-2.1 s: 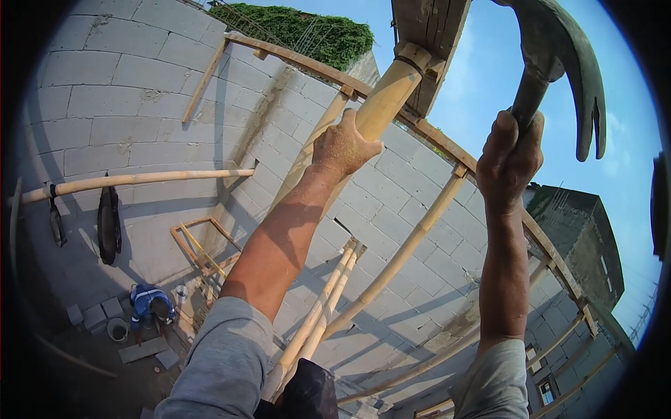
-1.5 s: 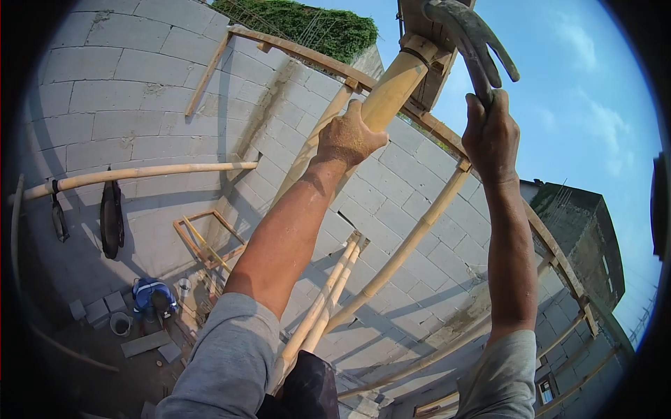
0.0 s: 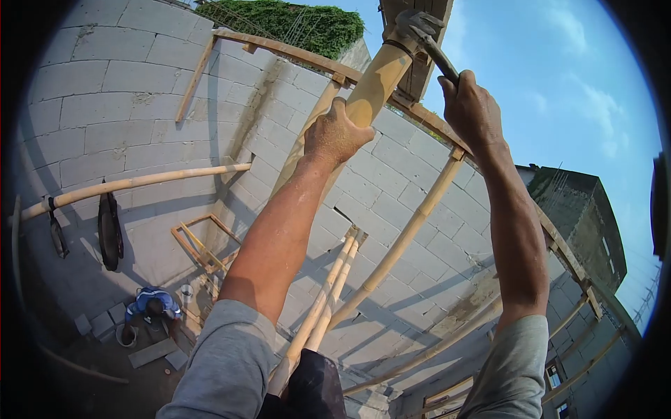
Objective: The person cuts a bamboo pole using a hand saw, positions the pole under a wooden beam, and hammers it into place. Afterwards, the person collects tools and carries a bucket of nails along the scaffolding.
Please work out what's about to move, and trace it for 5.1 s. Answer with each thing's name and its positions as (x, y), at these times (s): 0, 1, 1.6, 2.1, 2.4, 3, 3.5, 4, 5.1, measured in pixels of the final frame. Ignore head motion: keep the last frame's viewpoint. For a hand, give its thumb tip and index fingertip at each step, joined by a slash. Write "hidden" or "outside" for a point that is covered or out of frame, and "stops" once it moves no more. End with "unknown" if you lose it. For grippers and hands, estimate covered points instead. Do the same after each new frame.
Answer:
claw hammer: (440, 59) (460, 55) (433, 208) (306, 349) (328, 358) (437, 361) (502, 116) hidden hidden
left hand: (368, 139)/(344, 116) (370, 135)/(343, 116) (368, 135)/(340, 113) (360, 154)/(336, 134) (359, 125)/(329, 118) (357, 143)/(333, 136) (288, 208)/(226, 205) unknown
right hand: (440, 80)/(459, 92) (447, 66)/(465, 79) (409, 217)/(407, 226) (297, 336)/(300, 341) (317, 348)/(320, 354) (422, 353)/(429, 361) (487, 108)/(485, 116) unknown

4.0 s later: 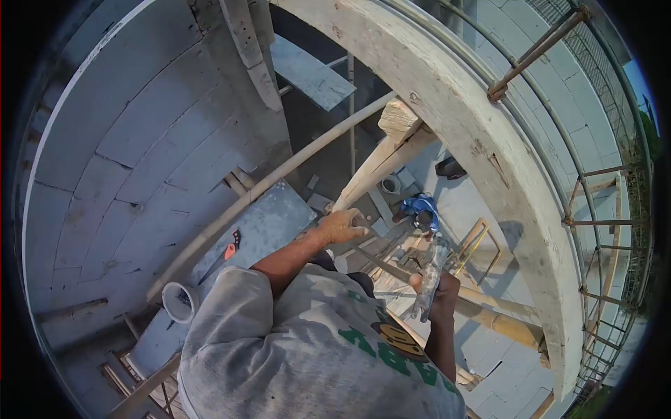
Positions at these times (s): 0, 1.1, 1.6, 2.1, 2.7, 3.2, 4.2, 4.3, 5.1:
claw hammer: (432, 278) (252, 228) (253, 209) (265, 225) (291, 242) (307, 234) (287, 228) (285, 230) (285, 223)
hand saw with orange and black handle: (222, 258) (222, 258) (222, 258) (222, 258) (223, 259) (207, 273) (238, 326) (237, 326) (195, 362)
left hand: (366, 233)/(358, 219) (216, 280)/(219, 283) (206, 273)/(211, 277) (240, 264)/(246, 268) (236, 247)/(243, 255) (228, 267)/(233, 265) (254, 326)/(258, 324) (254, 326)/(257, 324) (244, 300)/(248, 301)
right hand: (411, 280)/(421, 280) (247, 240)/(251, 235) (253, 219)/(254, 215) (266, 230)/(270, 228) (292, 248)/(297, 246) (308, 239)/(312, 235) (289, 232)/(293, 227) (287, 233)/(291, 228) (287, 232)/(295, 220)

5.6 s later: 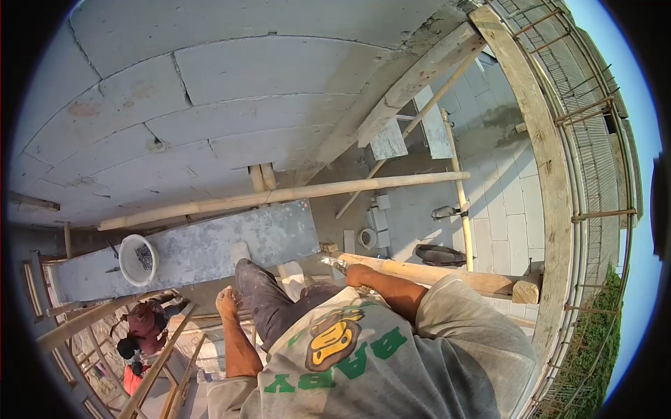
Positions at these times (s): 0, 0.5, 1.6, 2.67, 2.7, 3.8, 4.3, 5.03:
claw hammer: (348, 269) (337, 259) (337, 241) (148, 250) stops
white bucket of nails: (138, 260) (138, 260) (138, 260) (138, 260) (138, 260) (138, 260) (138, 260) (150, 241)
metal pincers: (114, 262) (114, 262) (114, 262) (114, 262) (114, 262) (104, 263) (126, 269) (136, 250)
left hand: (229, 286)/(231, 287) (224, 162)/(221, 159) (172, 285)/(173, 289) (151, 300)/(157, 302) (151, 300)/(156, 301) (146, 258)/(154, 256) (161, 277)/(167, 276) (155, 281)/(162, 280)
right hand: (348, 281)/(351, 280) (337, 271)/(339, 272) (336, 255)/(341, 255) (148, 240)/(150, 236) (145, 238)/(146, 233) (107, 256)/(105, 257) (124, 259)/(122, 257) (149, 239)/(151, 233)

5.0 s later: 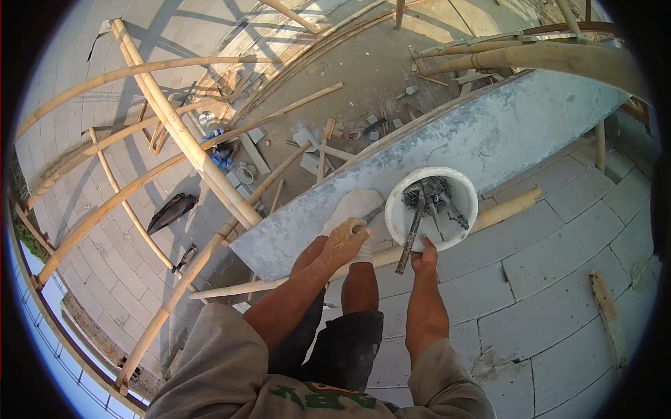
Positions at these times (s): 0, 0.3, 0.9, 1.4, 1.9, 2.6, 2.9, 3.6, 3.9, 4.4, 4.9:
claw hammer: (413, 228) (442, 224) (451, 151) (249, 218) (217, 289) (226, 308) (228, 309) (222, 297) (224, 306) (246, 331) (259, 335)
white bucket of nails: (431, 209) (449, 193) (512, 163) (246, 174) (203, 273) (212, 294) (214, 294) (213, 291) (212, 297) (237, 321) (251, 327)
metal pincers: (451, 208) (464, 188) (491, 129) (204, 194) (193, 283) (209, 302) (211, 302) (206, 295) (208, 302) (235, 326) (249, 331)
left hand: (367, 231)/(360, 223) (302, 251)/(299, 242) (211, 330)/(216, 316) (226, 414)/(231, 408) (275, 387)/(280, 384) (281, 375)/(285, 375) (232, 346)/(237, 346) (243, 324)/(246, 324) (267, 339)/(272, 340) (274, 344)/(282, 344) (273, 344)/(280, 343)
right hand: (422, 234)/(424, 231) (450, 239)/(453, 233) (544, 220)/(544, 205) (318, 171)/(305, 147) (198, 278)/(200, 266) (200, 292)/(200, 287) (203, 291)/(204, 285) (211, 293)/(213, 285) (207, 296)/(207, 290) (231, 318)/(231, 316) (236, 309)/(236, 302)

